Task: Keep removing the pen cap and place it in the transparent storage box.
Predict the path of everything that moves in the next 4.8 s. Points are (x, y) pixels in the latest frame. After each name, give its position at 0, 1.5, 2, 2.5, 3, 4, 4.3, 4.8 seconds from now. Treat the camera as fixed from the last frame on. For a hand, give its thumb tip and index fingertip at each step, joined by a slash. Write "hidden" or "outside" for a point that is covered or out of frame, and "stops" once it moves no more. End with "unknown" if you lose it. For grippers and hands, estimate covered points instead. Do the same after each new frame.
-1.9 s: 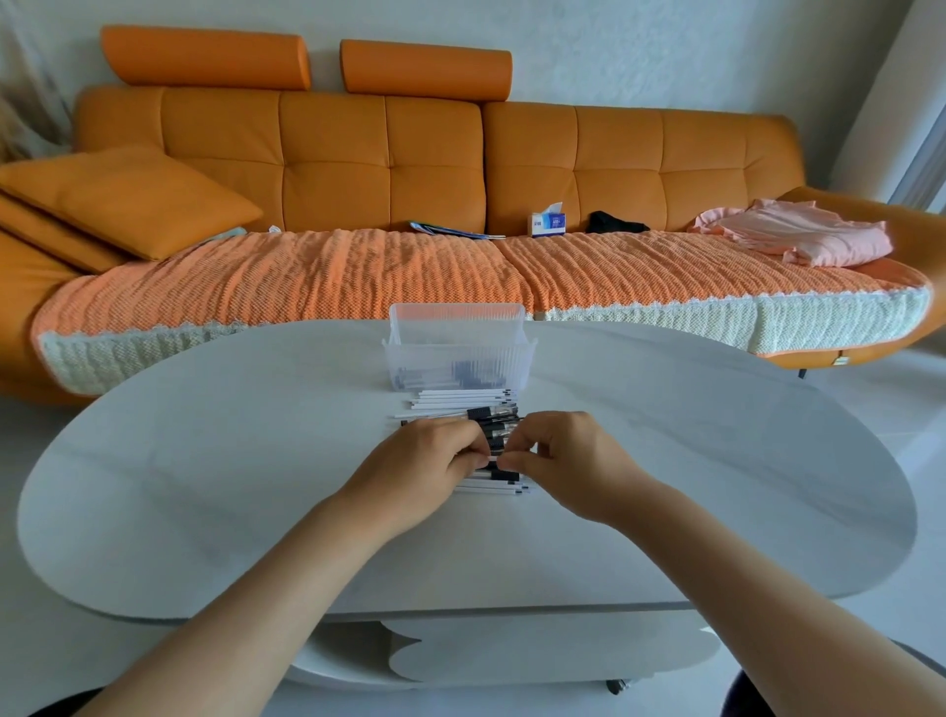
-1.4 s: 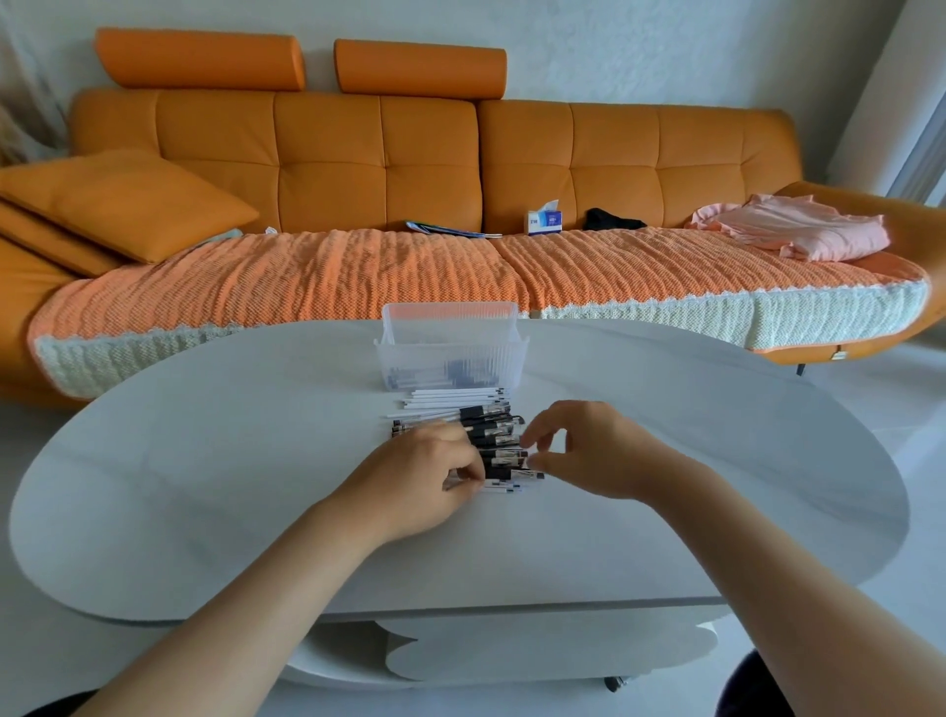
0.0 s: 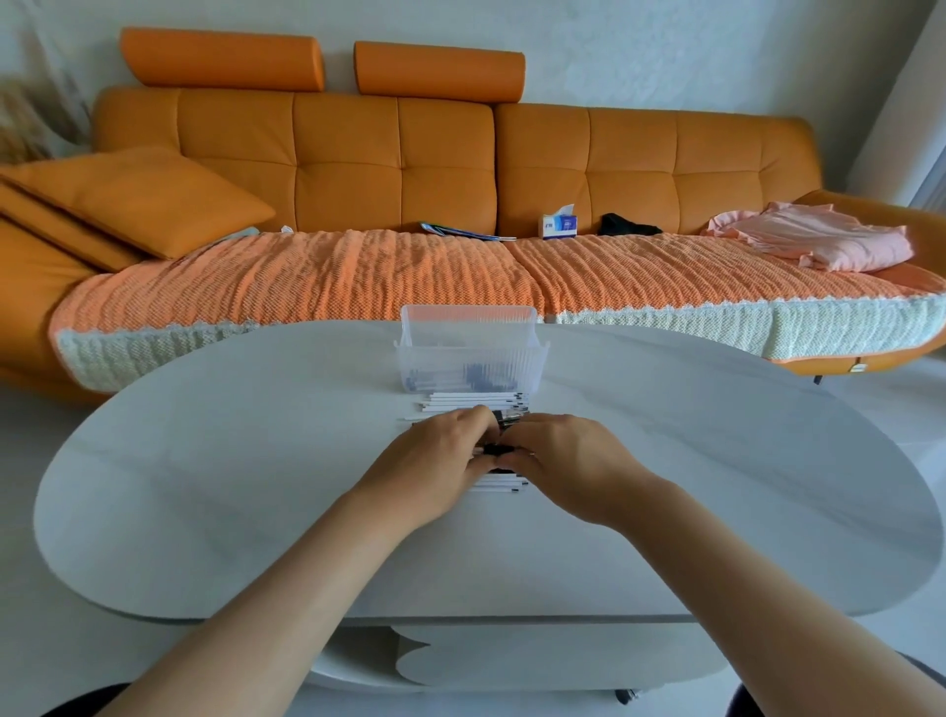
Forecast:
clear gel pen with black grip: (485, 449) (495, 441) (504, 444) (503, 448) (501, 450) (502, 451) (495, 451) (455, 435)
pen cap with black clip: (508, 449) (562, 466) hidden hidden hidden hidden hidden hidden
left hand: (499, 452)/(490, 436) (508, 442)/(510, 433) (508, 447)/(513, 433) (507, 444)/(509, 444) (510, 444)/(501, 450) (502, 442)/(491, 460) (512, 452)/(502, 450) (479, 440)/(470, 435)
right hand: (498, 446)/(492, 447) (562, 466)/(554, 453) (539, 445)/(532, 454) (530, 456)/(531, 449) (524, 452)/(530, 447) (519, 452)/(524, 451) (523, 455)/(525, 451) (538, 436)/(538, 446)

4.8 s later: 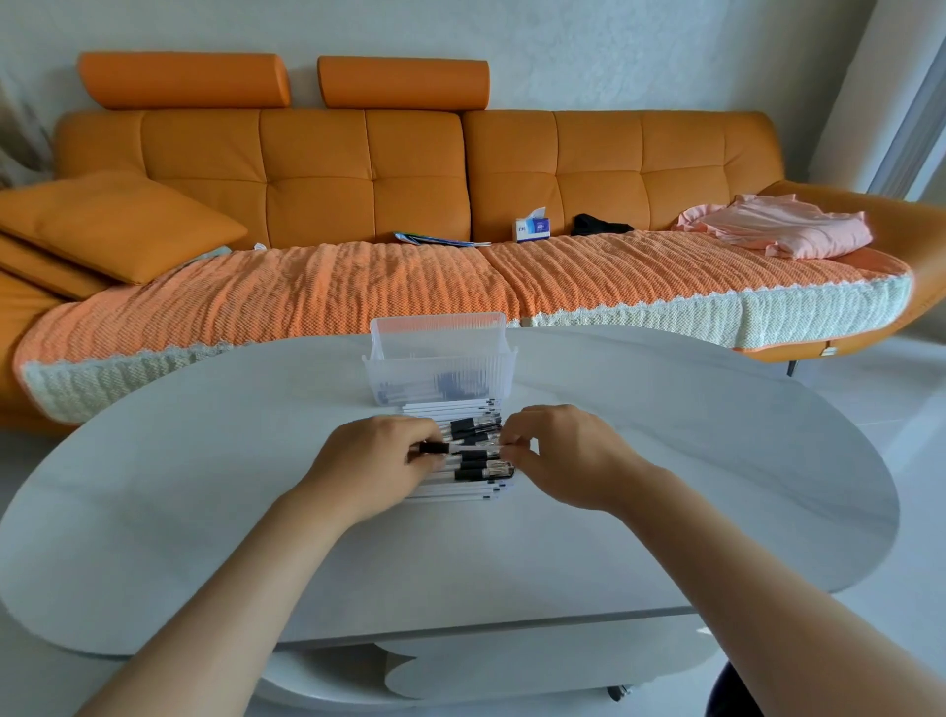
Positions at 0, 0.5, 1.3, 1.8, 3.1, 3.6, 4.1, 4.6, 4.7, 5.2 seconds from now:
clear gel pen with black grip: (424, 446) (421, 439) (445, 482) (451, 476) (387, 408) (388, 412) (403, 416) (428, 440) (426, 434) (459, 437)
white pen refill: (476, 448) (471, 443) hidden hidden (433, 414) (450, 416) (463, 415) (480, 439) (482, 433) (484, 433)
left hand: (447, 450)/(440, 445) (438, 443)/(438, 436) (460, 499)/(464, 479) (469, 488)/(470, 469) (398, 404)/(400, 404) (407, 404)/(403, 407) (418, 411)/(429, 408) (444, 438)/(460, 431) (444, 430)/(456, 424) (483, 435)/(486, 415)
right hand: (506, 442)/(507, 452) (504, 441)/(503, 449) (538, 438)/(530, 434) (524, 432)/(523, 428) (461, 408)/(460, 413) (499, 420)/(482, 425) (509, 418)/(495, 418) (489, 446)/(471, 410) (498, 444)/(480, 401) (498, 439)/(479, 428)

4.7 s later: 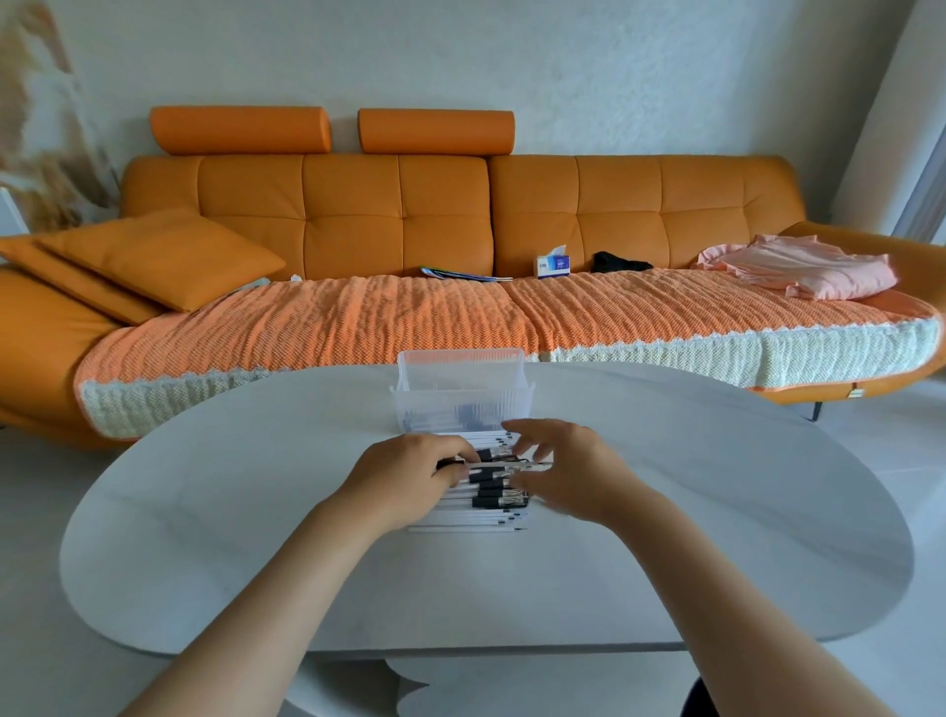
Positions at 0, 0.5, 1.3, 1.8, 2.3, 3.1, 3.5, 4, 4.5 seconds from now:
clear gel pen with black grip: (448, 463) (478, 467) (501, 456) (518, 447) (505, 457) (495, 469) (495, 471) (494, 470) (489, 465)
pen cap with black clip: (556, 503) (556, 503) (556, 503) (556, 503) (556, 503) (556, 501) (555, 482) (552, 497) (552, 497)
white pen refill: (500, 464) (501, 464) (527, 454) hidden hidden hidden hidden hidden hidden
small metal pen tip: hidden hidden (547, 473) (547, 473) (547, 473) (547, 473) (547, 473) (546, 473) (523, 461)
left hand: (464, 460)/(476, 455) (501, 466)/(503, 447) (531, 457)/(529, 451) (538, 448)/(536, 450) (518, 456)/(518, 460) (514, 472)/(517, 466) (511, 476)/(515, 468) (511, 473)/(513, 469) (504, 466)/(506, 460)
right hand: (514, 475)/(498, 433) (514, 471)/(497, 459) (543, 453)/(539, 460) (551, 447)/(552, 468) (554, 474)/(557, 496) (556, 490)/(554, 490) (554, 483)/(554, 473) (552, 460)/(550, 467) (533, 461)/(531, 457)

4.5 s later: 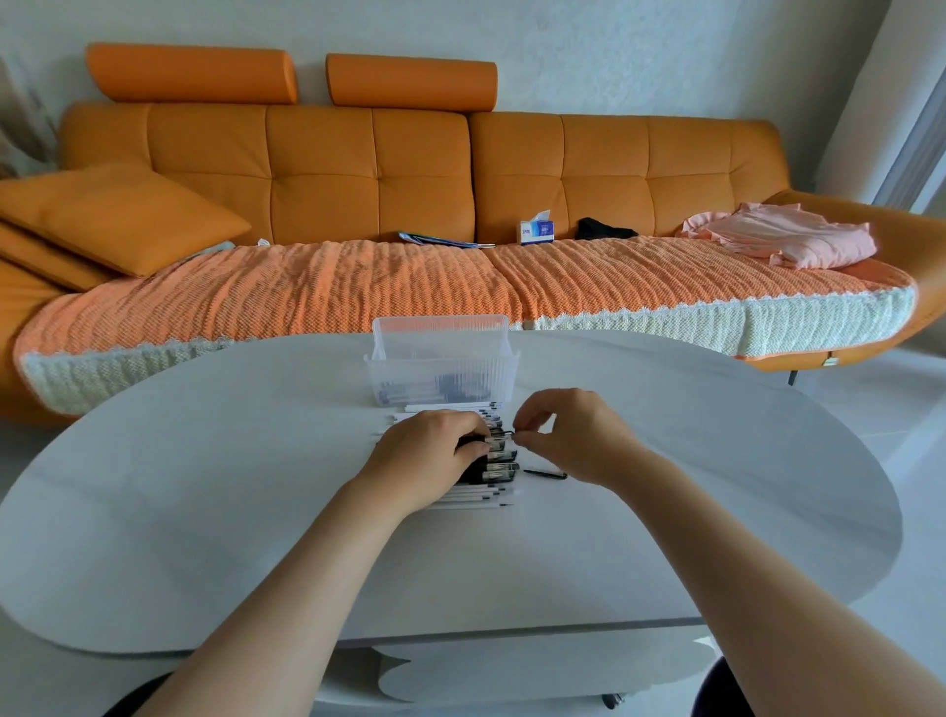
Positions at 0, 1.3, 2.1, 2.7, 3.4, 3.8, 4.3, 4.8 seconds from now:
pen cap with black clip: (545, 472) (545, 472) (545, 472) (545, 472) (530, 446) (528, 437) (511, 441) (491, 445)
left hand: (488, 439)/(489, 432) (498, 446)/(498, 436) (499, 451)/(499, 439) (491, 432)/(498, 423) (498, 444)/(503, 439) (493, 436)/(502, 433) (484, 440)/(492, 443) (461, 445)/(472, 444)
right hand: (519, 433)/(517, 429) (509, 439)/(510, 444) (513, 441)/(509, 447) (521, 439)/(523, 431) (529, 446)/(534, 440) (521, 441)/(518, 431) (503, 442)/(495, 439) (480, 446)/(500, 472)

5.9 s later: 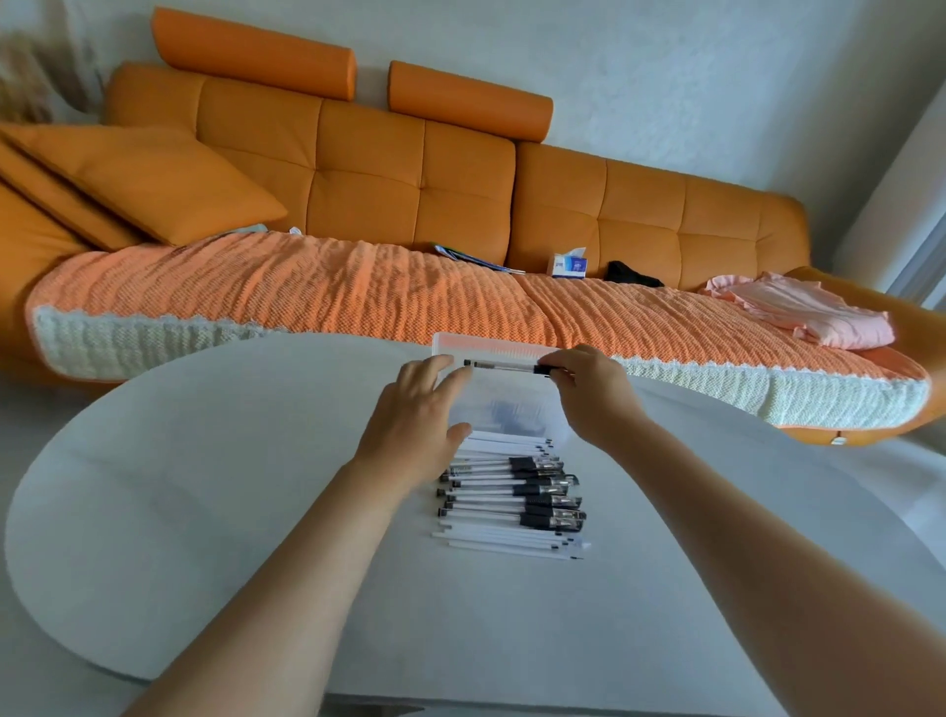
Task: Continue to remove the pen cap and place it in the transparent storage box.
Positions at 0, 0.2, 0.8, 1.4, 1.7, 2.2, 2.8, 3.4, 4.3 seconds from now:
pen cap with black clip: (553, 370) (529, 379) hidden hidden hidden hidden hidden hidden hidden
clear gel pen with black grip: (510, 517) (510, 517) (510, 517) (540, 526) (538, 534) (543, 510) (538, 509) (541, 514) (531, 521)
left hand: (469, 420)/(465, 361) (477, 423)/(473, 365) (486, 419)/(486, 366) (567, 543)/(554, 535) (565, 556)/(557, 545) (553, 517)/(557, 514) (550, 513)/(556, 511) (547, 515)/(559, 518) (549, 553)/(551, 523)
right hand: (561, 364)/(540, 361) (534, 368)/(512, 377) (529, 374)/(509, 378) (596, 542)/(589, 537) (589, 544)/(585, 541) (601, 521)/(592, 512) (586, 516)/(582, 512) (576, 517)/(586, 529) (575, 524)/(569, 519)

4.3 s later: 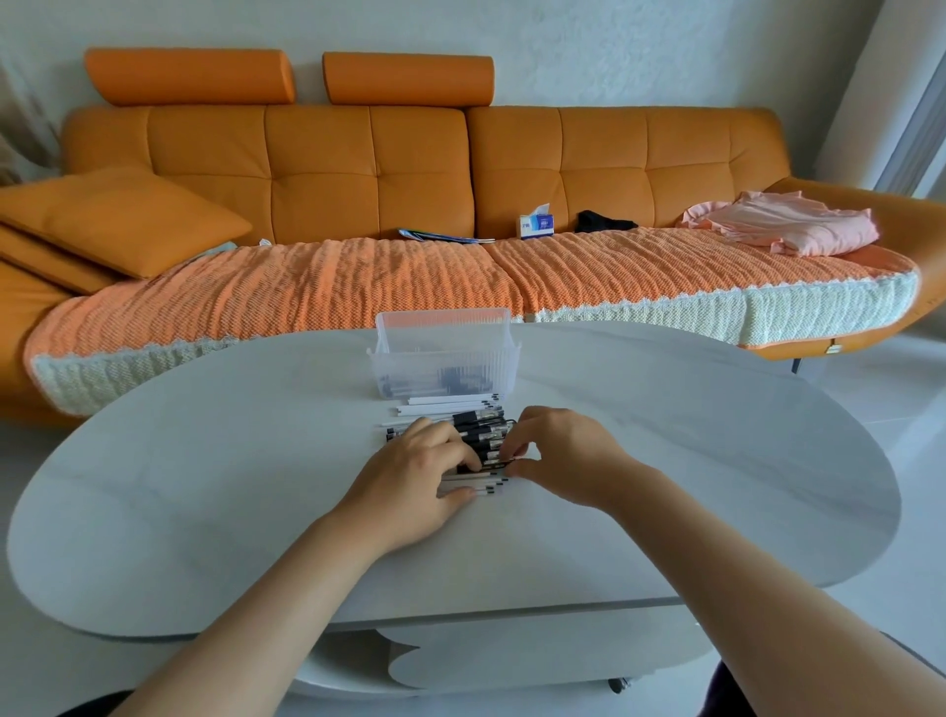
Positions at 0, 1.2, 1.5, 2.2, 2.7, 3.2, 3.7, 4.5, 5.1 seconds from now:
clear gel pen with black grip: (473, 469) (468, 444) (460, 442) (458, 446) (466, 452) (465, 451) (470, 451) (469, 449) (389, 420)
pen cap with black clip: (501, 466) (492, 443) (485, 441) (529, 456) hidden hidden hidden hidden (538, 463)
left hand: (478, 491)/(479, 465) (477, 452)/(473, 441) (468, 448)/(466, 438) (463, 445)/(466, 437) (471, 455)/(479, 442) (466, 451)/(477, 440) (468, 447)/(476, 451) (470, 446)/(473, 441) (398, 425)/(399, 418)
right hand: (505, 463)/(501, 459) (494, 442)/(488, 455) (482, 435)/(489, 448) (530, 461)/(530, 450) (500, 439)/(492, 447) (491, 442)/(494, 451) (493, 447)/(500, 461) (486, 453)/(490, 448) (524, 425)/(521, 433)

